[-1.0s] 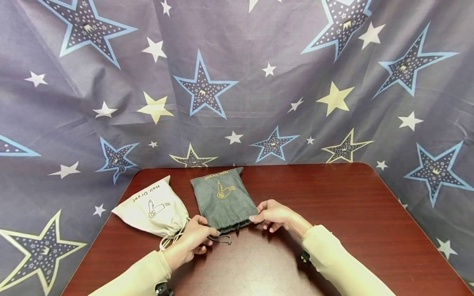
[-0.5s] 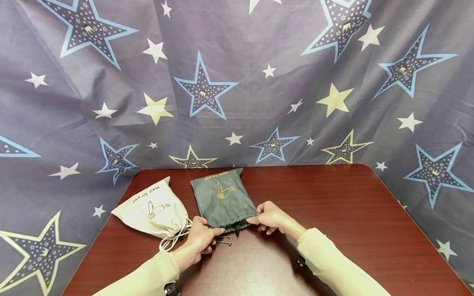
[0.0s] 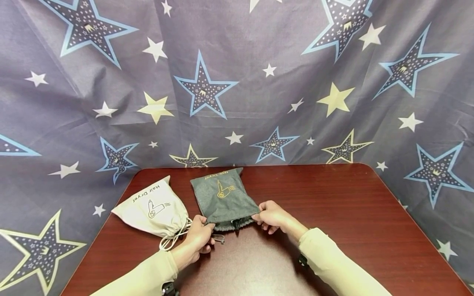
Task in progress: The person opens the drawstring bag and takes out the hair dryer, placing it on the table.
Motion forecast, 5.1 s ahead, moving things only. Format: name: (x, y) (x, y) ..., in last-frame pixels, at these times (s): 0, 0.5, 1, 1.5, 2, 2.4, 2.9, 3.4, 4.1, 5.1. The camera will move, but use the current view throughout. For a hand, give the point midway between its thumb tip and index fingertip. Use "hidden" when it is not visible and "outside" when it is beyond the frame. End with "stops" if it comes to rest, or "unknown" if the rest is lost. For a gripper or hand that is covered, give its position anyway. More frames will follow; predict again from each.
white hair dryer with black cord: (236, 224) (236, 224) (236, 224) (236, 224) (236, 224) (236, 224) (236, 224) (236, 224) (250, 223) hidden
left hand: (206, 223) (209, 223) (204, 222) (200, 222) (200, 222) (199, 223) (203, 225) (208, 229) (220, 233) (229, 230)

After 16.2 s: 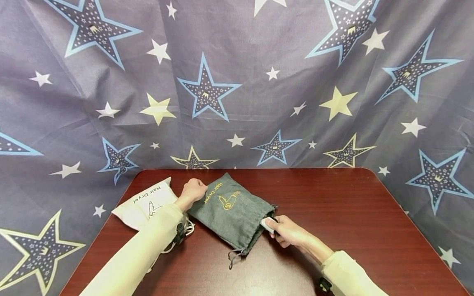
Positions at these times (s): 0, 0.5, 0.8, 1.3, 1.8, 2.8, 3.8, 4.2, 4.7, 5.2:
right hand: (260, 224) (261, 224) (262, 225) (264, 228) (265, 228) (266, 229) (269, 230) (270, 231) stops

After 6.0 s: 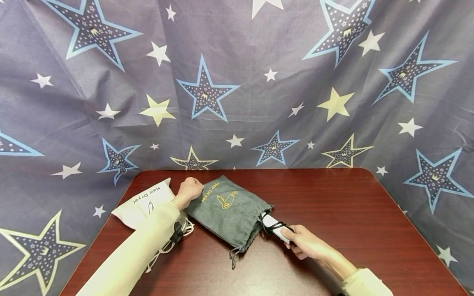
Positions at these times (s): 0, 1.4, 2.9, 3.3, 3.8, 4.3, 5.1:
right hand: (275, 234) (278, 236) (283, 235) (284, 234) stops

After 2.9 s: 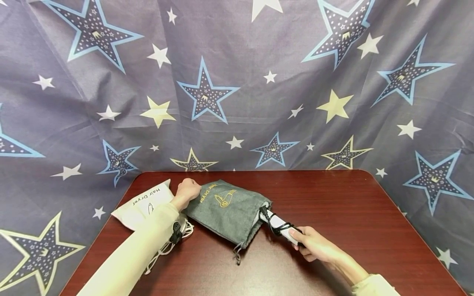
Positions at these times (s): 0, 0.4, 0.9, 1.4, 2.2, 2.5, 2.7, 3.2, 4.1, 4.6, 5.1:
white hair dryer with black cord: (274, 221) (274, 220) (274, 218) (275, 217) (276, 217) (276, 216) (276, 216) (276, 215) (278, 214) (279, 212) (280, 210)
right hand: (283, 236) (284, 235) (285, 235) (285, 234) (286, 233) (288, 233) (288, 233) stops

